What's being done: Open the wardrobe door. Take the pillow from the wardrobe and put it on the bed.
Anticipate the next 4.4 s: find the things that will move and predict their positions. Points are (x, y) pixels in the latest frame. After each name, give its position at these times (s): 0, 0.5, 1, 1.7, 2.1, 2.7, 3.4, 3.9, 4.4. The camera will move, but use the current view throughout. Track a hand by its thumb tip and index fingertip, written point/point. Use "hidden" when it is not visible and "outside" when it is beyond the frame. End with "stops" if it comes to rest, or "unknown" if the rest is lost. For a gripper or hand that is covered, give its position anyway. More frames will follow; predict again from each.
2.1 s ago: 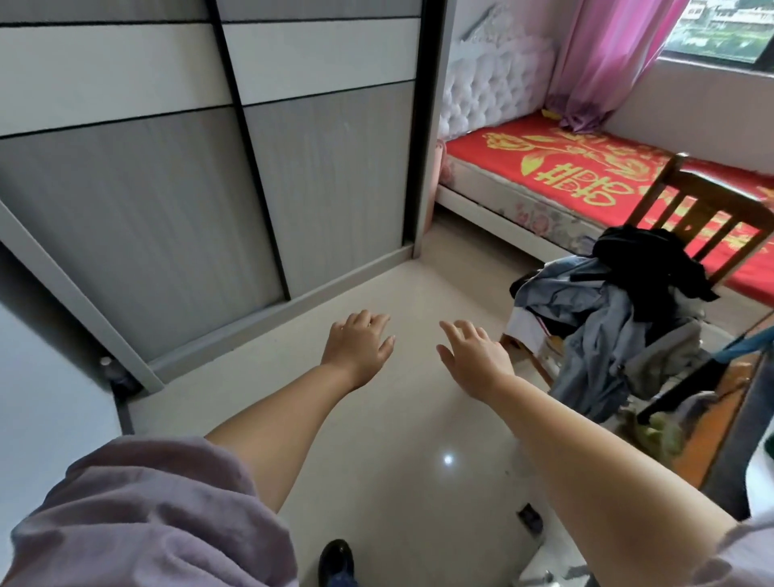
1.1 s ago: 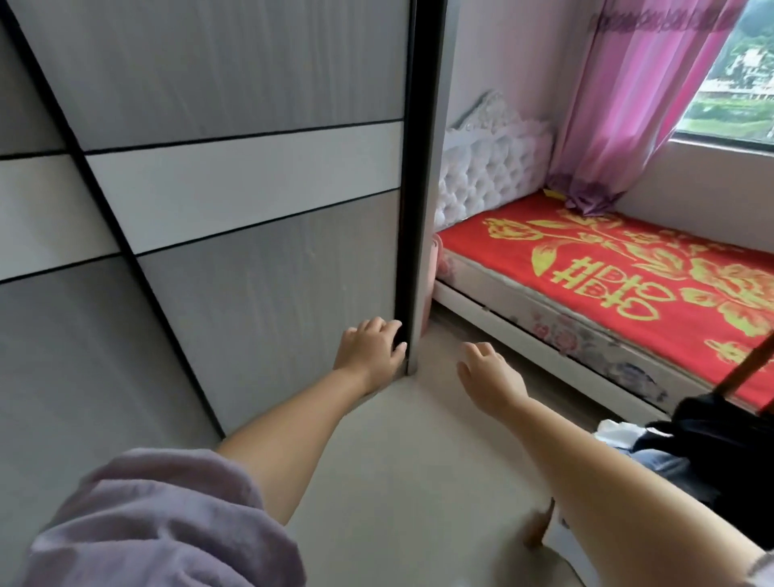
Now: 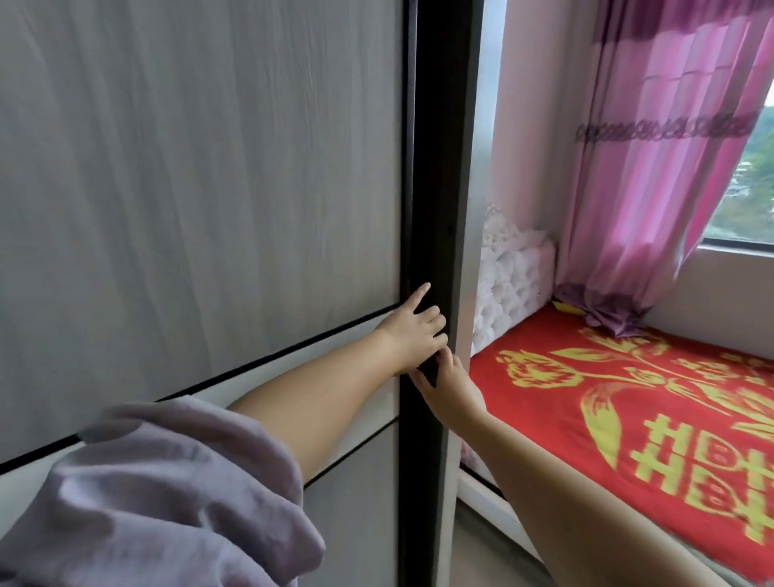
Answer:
grey sliding wardrobe door with white stripe: (236, 393) (220, 398) outside hidden hidden hidden hidden hidden hidden
left hand: (417, 350)/(435, 327) (403, 338)/(398, 327) (309, 378)/(298, 386) outside outside outside (148, 577)/(135, 580) (241, 516)/(237, 506) (220, 528)/(218, 519)
right hand: (411, 365)/(437, 344) (390, 364)/(390, 367) (297, 418)/(304, 418) outside outside outside (233, 507)/(233, 460) (310, 485)/(304, 456) (278, 491)/(280, 470)

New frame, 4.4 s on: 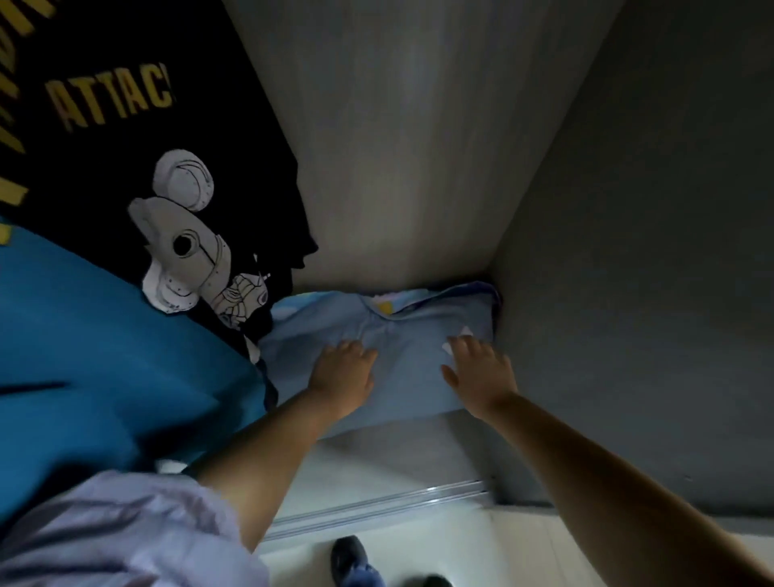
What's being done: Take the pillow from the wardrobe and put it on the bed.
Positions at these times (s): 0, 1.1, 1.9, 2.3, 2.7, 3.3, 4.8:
plain blue pillow: (393, 363) (372, 381) (398, 346) (404, 389) (490, 558) outside outside
left hand: (368, 366)/(369, 350) (343, 379)/(336, 343) (328, 302)/(325, 299) (323, 313)/(322, 316) (443, 432)/(437, 430) outside outside
right hand: (442, 362)/(450, 333) (403, 365)/(409, 341) (426, 325)/(438, 314) (426, 371)/(446, 363) outside unknown

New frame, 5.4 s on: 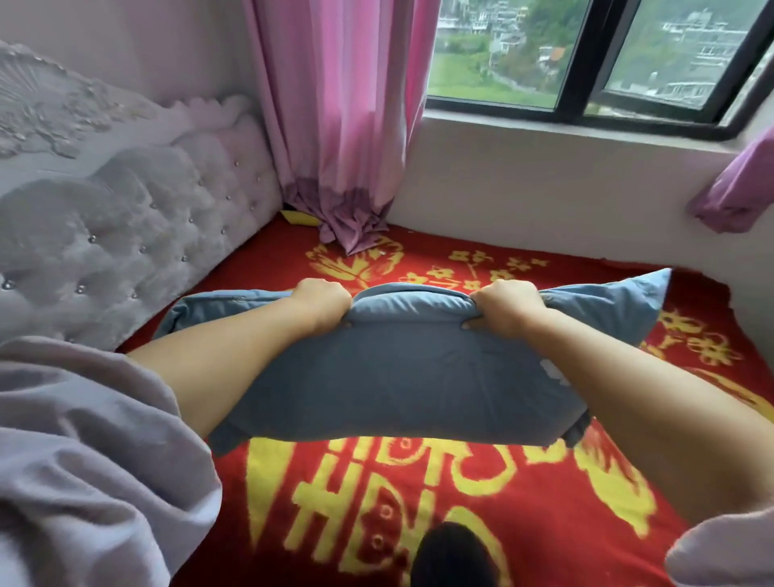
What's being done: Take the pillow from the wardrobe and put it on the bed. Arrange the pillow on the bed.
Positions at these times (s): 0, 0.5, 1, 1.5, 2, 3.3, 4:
plain blue pillow: (405, 369) (452, 282) (366, 249) (358, 221) (363, 198) (291, 216) (287, 227)
left hand: (340, 314)/(336, 312) (397, 254)/(387, 254) (318, 224)/(309, 223) (314, 200)/(306, 201) (323, 200)/(312, 204) (251, 213)/(237, 210) (241, 272)/(231, 288)
right hand: (459, 322)/(476, 309) (484, 250)/(493, 241) (393, 218)/(402, 212) (382, 191)/(391, 185) (375, 175)/(376, 170) (285, 193)/(279, 187) (300, 230)/(292, 227)

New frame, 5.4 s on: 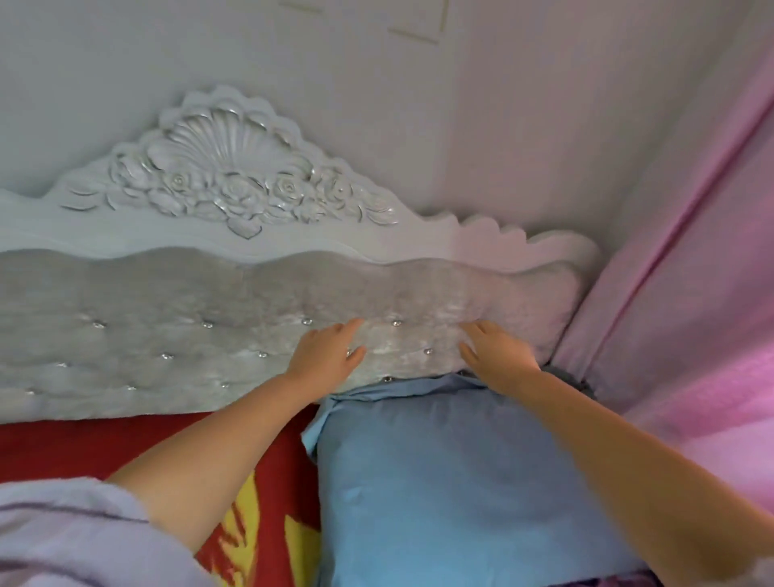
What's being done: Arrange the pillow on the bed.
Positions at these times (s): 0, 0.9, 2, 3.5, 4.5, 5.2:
left hand: (364, 343)/(362, 313) (399, 418)/(403, 385) (152, 447)/(176, 414) outside/(25, 520) outside outside
right hand: (460, 342)/(459, 322) (509, 469)/(522, 427) (215, 480)/(249, 441) outside outside outside

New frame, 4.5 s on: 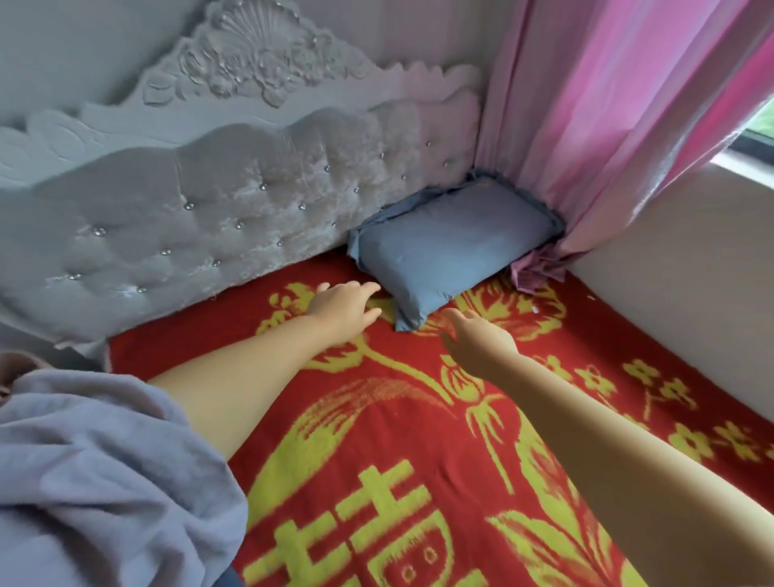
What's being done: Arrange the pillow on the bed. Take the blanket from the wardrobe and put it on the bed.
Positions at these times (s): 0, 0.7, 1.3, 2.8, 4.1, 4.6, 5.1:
left hand: (378, 305)/(377, 284) outside outside outside outside outside outside
right hand: (445, 328)/(445, 313) (103, 381)/(128, 354) outside/(19, 429) outside outside outside outside

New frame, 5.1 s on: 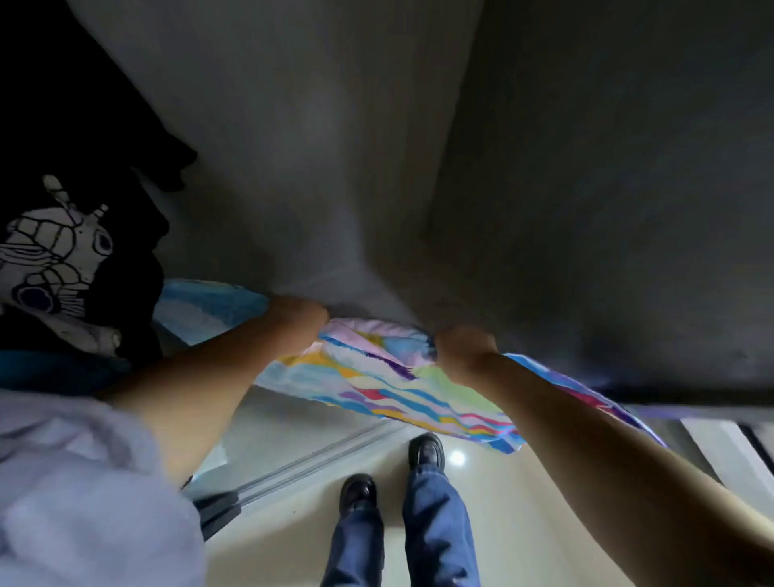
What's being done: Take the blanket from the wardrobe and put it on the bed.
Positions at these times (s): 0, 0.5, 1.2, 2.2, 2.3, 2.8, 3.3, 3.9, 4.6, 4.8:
multicolored feather-print pillow: (381, 375) (709, 582) outside outside outside outside outside outside outside outside
left hand: (309, 328)/(311, 322) (584, 438)/(577, 406) outside outside outside outside outside outside outside/(764, 95) outside/(767, 84)
right hand: (431, 346)/(437, 340) outside outside outside outside outside outside outside outside outside

